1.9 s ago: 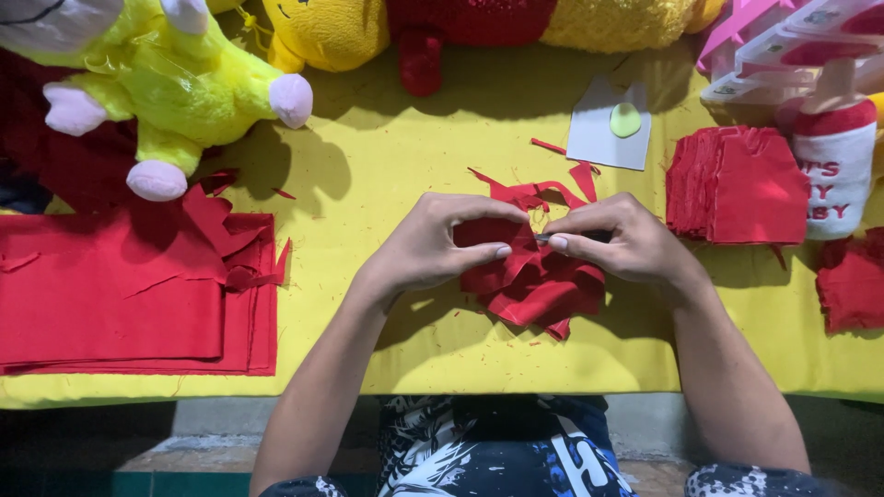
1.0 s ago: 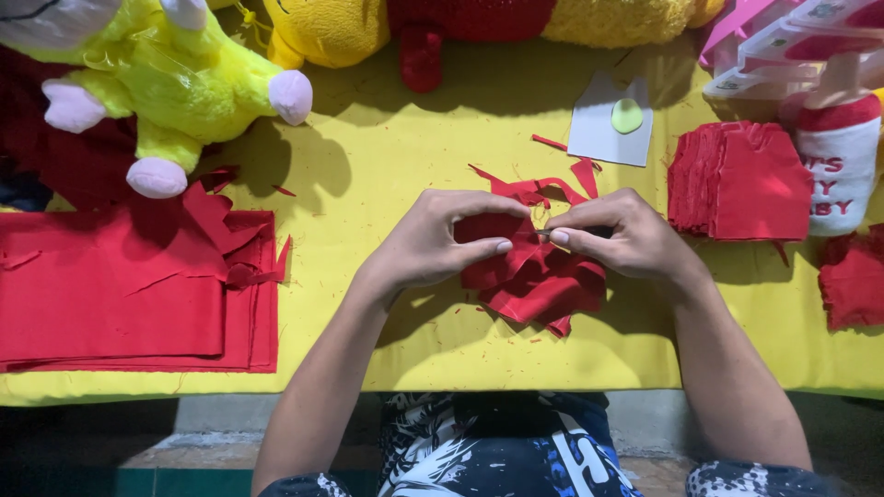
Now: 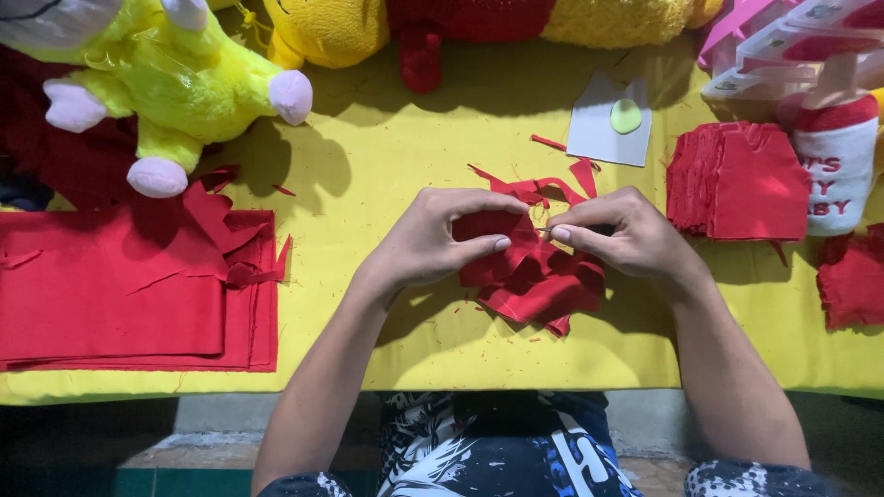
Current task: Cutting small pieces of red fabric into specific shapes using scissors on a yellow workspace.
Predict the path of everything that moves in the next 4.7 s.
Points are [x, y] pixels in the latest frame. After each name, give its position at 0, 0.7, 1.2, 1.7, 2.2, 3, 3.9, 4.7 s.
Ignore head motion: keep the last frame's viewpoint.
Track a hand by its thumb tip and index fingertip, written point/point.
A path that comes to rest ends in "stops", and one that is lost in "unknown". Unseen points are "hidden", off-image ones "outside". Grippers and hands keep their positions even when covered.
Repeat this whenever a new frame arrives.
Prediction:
left hand: [511, 242]/[527, 208] [513, 244]/[529, 210] [514, 244]/[530, 210] [515, 254]/[529, 227] [503, 256]/[529, 240] [521, 262]/[530, 242] [520, 259]/[533, 238] [524, 262]/[538, 241]

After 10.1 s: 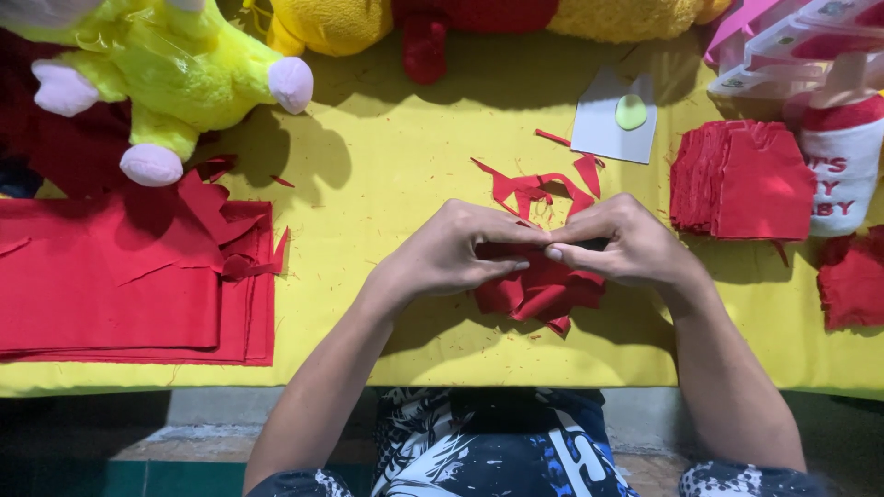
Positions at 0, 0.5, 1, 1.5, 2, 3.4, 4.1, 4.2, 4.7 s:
small red fabric piece: [511, 254] [512, 253] [512, 252] [513, 251] [514, 248] [514, 243] [518, 237] [518, 238] [517, 246]
left hand: [527, 268]/[550, 243] [527, 266]/[552, 241] [528, 264]/[551, 238] [530, 262]/[552, 237] [535, 258]/[555, 232] [532, 251]/[550, 228] [536, 246]/[553, 221] [537, 245]/[554, 222] [535, 255]/[555, 231]
right hand: [551, 253]/[534, 251] [550, 252]/[532, 250] [550, 250]/[532, 250] [552, 251]/[536, 250] [549, 246]/[533, 245] [555, 246]/[539, 240] [555, 235]/[540, 228] [555, 236]/[540, 229] [557, 250]/[542, 245]

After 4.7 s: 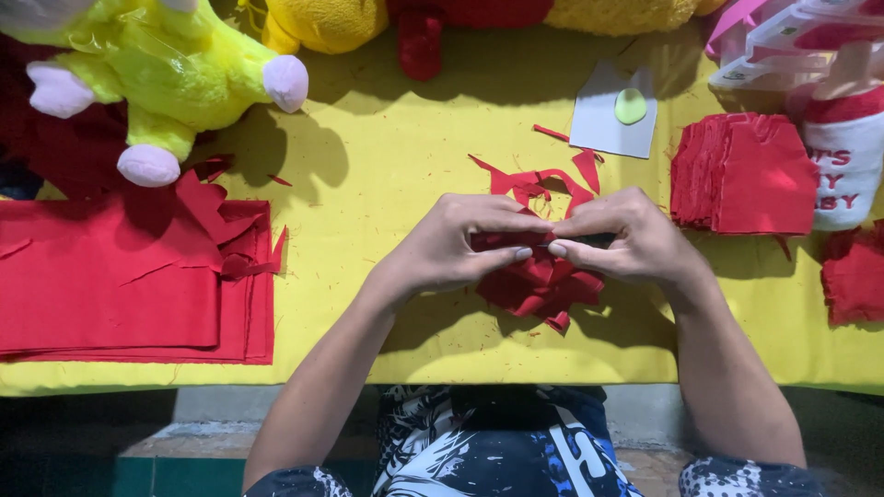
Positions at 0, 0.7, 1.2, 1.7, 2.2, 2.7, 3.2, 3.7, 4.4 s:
left hand: [532, 251]/[552, 227] [540, 248]/[553, 214] [543, 235]/[553, 202] [546, 234]/[555, 200] [540, 228]/[550, 209] [534, 228]/[546, 210] stops
right hand: [555, 246]/[540, 241] [557, 236]/[544, 228] [558, 228]/[546, 222] [559, 226]/[545, 217] [556, 225]/[543, 214] [559, 221]/[543, 209] [556, 223]/[544, 211] [556, 222]/[544, 212] [558, 231]/[550, 218]

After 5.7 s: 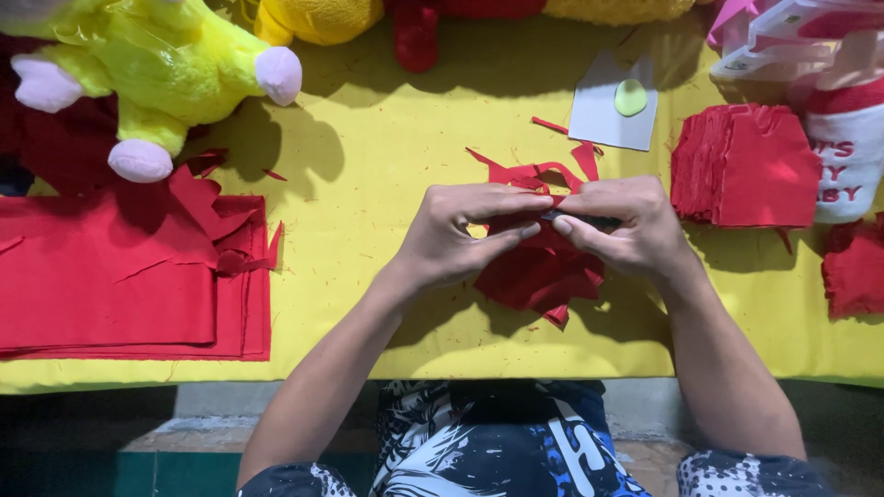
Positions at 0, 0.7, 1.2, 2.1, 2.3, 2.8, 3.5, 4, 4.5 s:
small dark thread snips: [569, 218] [569, 219] [569, 217] [607, 196] [607, 186] [619, 176] [618, 178] [614, 182] [578, 181]
small red fabric piece: [519, 221] [521, 218] [521, 217] [526, 207] [527, 205] [519, 182] [532, 193] [529, 192] [504, 157]
left hand: [539, 226]/[551, 203] [541, 226]/[547, 191] [541, 226]/[548, 191] [530, 215]/[535, 169] [535, 218]/[544, 164] [524, 196]/[517, 172] [519, 201]/[488, 185] [520, 220]/[553, 197] [510, 187]/[504, 127]
right hand: [556, 218]/[547, 211] [554, 216]/[542, 207] [555, 218]/[542, 210] [571, 202]/[565, 200] [569, 193]/[567, 187] [580, 165]/[561, 139] [579, 176]/[573, 152] [571, 171]/[568, 140] [580, 189]/[553, 177]

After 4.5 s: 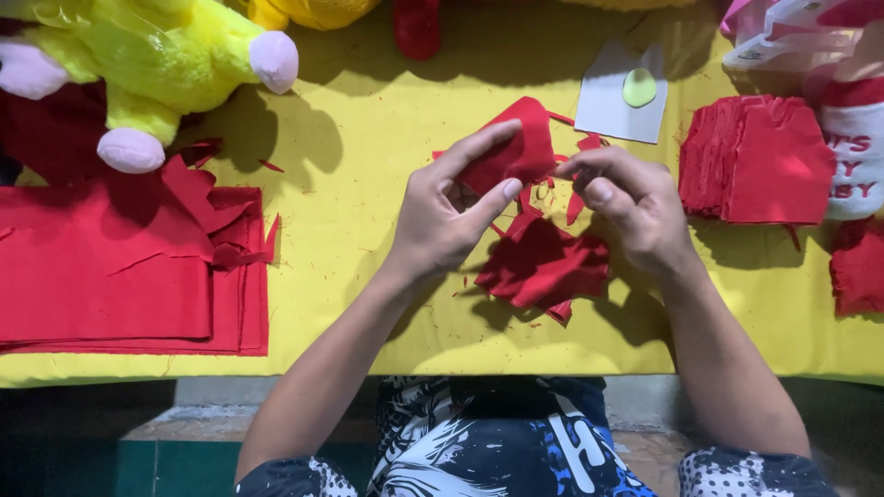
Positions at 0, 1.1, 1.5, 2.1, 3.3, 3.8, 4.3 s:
small dark thread snips: [587, 175] [563, 196] stops
right hand: [590, 184]/[560, 170] [551, 192]/[539, 199] [551, 191]/[536, 191] [554, 189]/[541, 196] [553, 190]/[534, 179] stops

